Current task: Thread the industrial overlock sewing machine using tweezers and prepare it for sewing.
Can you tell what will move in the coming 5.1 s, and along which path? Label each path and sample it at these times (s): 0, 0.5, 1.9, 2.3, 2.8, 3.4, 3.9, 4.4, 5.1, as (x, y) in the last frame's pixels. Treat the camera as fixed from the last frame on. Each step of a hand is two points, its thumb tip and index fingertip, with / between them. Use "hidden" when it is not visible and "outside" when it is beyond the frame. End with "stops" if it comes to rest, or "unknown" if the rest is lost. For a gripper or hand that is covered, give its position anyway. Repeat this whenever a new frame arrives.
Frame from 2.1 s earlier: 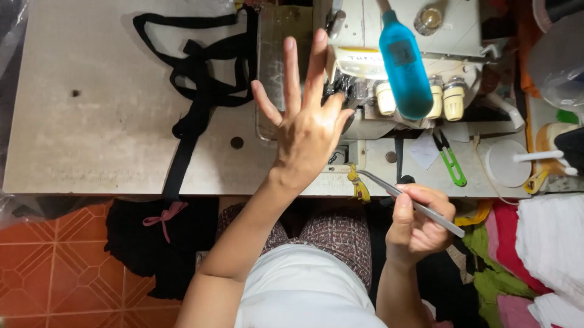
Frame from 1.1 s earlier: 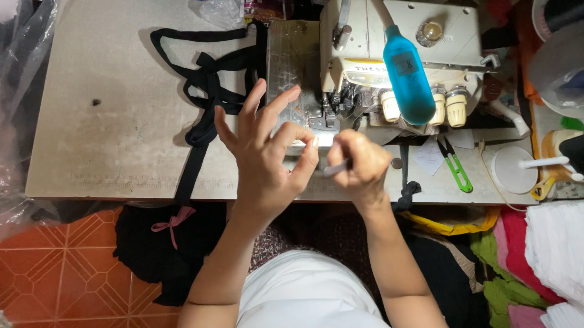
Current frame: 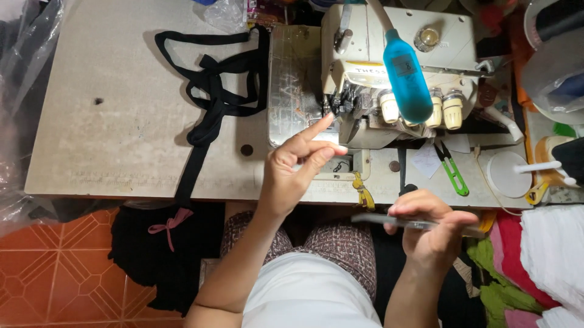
metal tweezers: (415, 224) (419, 204) (386, 187) (404, 166) (391, 151) (387, 148) (384, 144) (383, 141) (388, 149)
left hand: (331, 149)/(331, 120) (347, 151)/(349, 125) (353, 162)/(354, 140) (291, 130)/(301, 123) (309, 126)/(306, 126) (307, 128)/(306, 127) (308, 127)/(307, 127) (309, 128)/(308, 127) (325, 106)/(312, 88)
right hand: (469, 220)/(396, 212) (403, 205)/(420, 199) (382, 192)/(393, 190) (398, 173)/(408, 175) (385, 142)/(374, 141) (382, 142)/(373, 139) (379, 136)/(370, 134) (372, 132)/(371, 130) (384, 146)/(373, 143)

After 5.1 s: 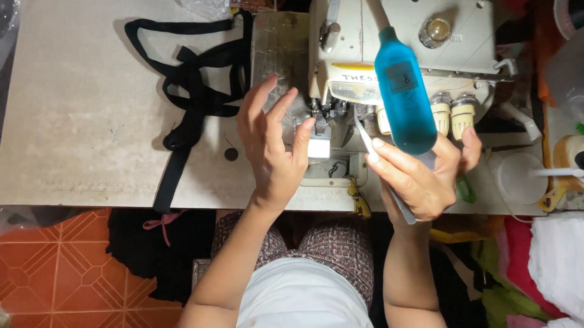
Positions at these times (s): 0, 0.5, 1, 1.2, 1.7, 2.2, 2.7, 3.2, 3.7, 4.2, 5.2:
metal tweezers: (382, 168) (386, 166) (388, 169) (386, 167) (385, 166) (383, 164) (381, 165) (380, 165) (385, 168) (389, 177) (395, 195)
left hand: (310, 114)/(294, 93) (314, 116)/(301, 96) (315, 118)/(302, 96) (314, 118)/(301, 96) (314, 116)/(302, 97) (314, 117)/(302, 97) (314, 119)/(303, 98) (314, 118)/(304, 99) (317, 117)/(308, 99) (333, 115)/(331, 99) (346, 109)/(333, 61)
right hand: (376, 165)/(366, 159) (385, 153)/(366, 155) (386, 170)/(372, 159) (387, 166)/(370, 158) (382, 164)/(368, 153) (379, 164)/(365, 154) (381, 167)/(365, 155) (380, 162)/(365, 156) (386, 166)/(370, 161) (387, 166)/(373, 173) (384, 189)/(388, 194)

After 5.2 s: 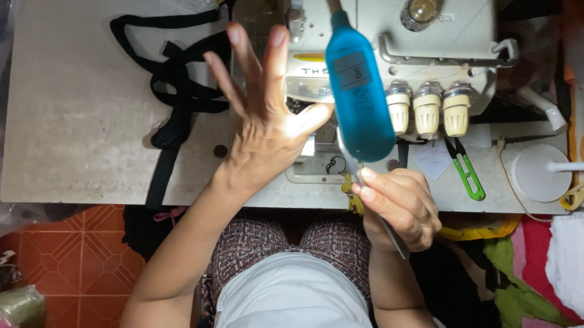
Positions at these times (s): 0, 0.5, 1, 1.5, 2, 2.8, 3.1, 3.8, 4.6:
metal tweezers: (370, 197) (378, 192) (371, 176) (360, 164) (358, 165) (364, 160) (371, 161) (393, 175) (375, 166)
left hand: (329, 102)/(307, 49) (328, 146)/(326, 124) (273, 119)/(278, 128) (260, 113)/(271, 108) (262, 115)/(272, 105) (266, 115)/(273, 104) (267, 115)/(274, 104) (322, 132)/(321, 114) (286, 114)/(292, 112)
right hand: (360, 190)/(363, 195) (361, 187)/(376, 195) (361, 157)/(361, 169) (354, 162)/(347, 161) (351, 158)/(345, 157) (352, 143)/(352, 152) (357, 139)/(358, 152) (376, 162)/(388, 173) (364, 146)/(362, 157)

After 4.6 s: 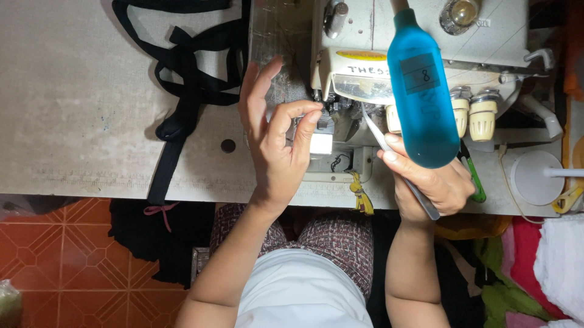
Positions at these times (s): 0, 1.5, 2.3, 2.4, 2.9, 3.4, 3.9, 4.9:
metal tweezers: (399, 166) (396, 155) (396, 155) (396, 155) (396, 159) (391, 156) (395, 157) (415, 178)
left hand: (313, 110)/(317, 108) (311, 109)/(316, 106) (312, 110)/(316, 108) (312, 110)/(316, 108) (312, 110)/(316, 107) (312, 110)/(316, 107) (314, 109)/(316, 106) (350, 131)/(345, 135)
right hand: (387, 145)/(386, 156) (375, 137)/(383, 144) (377, 136)/(385, 145) (377, 136)/(385, 144) (376, 140)/(387, 147) (375, 140)/(381, 147) (378, 138)/(382, 146) (401, 172)/(414, 176)

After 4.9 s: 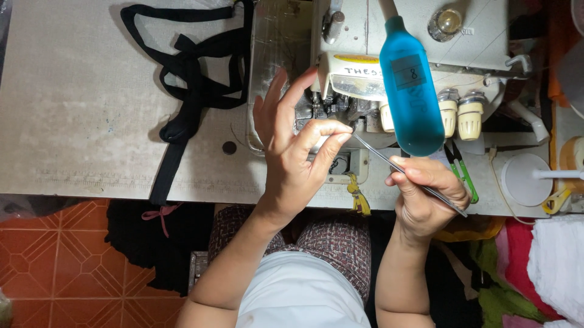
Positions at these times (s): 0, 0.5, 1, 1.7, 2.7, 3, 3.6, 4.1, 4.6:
metal tweezers: (410, 176) (404, 180) (397, 155) (394, 156) (396, 152) (396, 161) (395, 157) (393, 155) (396, 163)
left hand: (347, 130)/(343, 134) (346, 129)/(341, 136) (312, 114)/(307, 99) (314, 112)/(310, 99) stops
right hand: (396, 171)/(409, 174) (386, 173)/(400, 178) (385, 146)/(394, 148) (378, 142)/(387, 147) (381, 138)/(391, 142) (380, 142)/(387, 151) (379, 141)/(386, 148) (374, 139)/(382, 145) (382, 141)/(382, 154)

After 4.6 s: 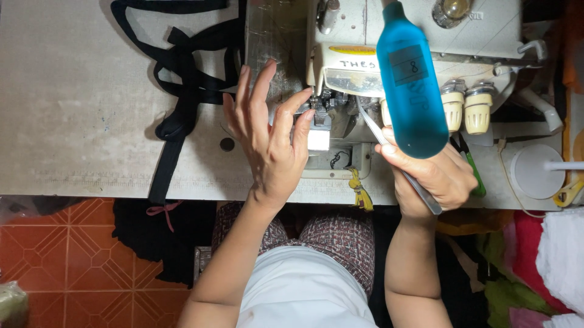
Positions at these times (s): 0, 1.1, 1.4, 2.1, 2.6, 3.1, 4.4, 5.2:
right hand: (383, 136)/(382, 150) (393, 133)/(388, 149) (376, 134)/(386, 142) (376, 140)/(383, 146) (377, 136)/(385, 143) (384, 146)/(375, 148) (372, 136)/(387, 138) (373, 138)/(385, 140)

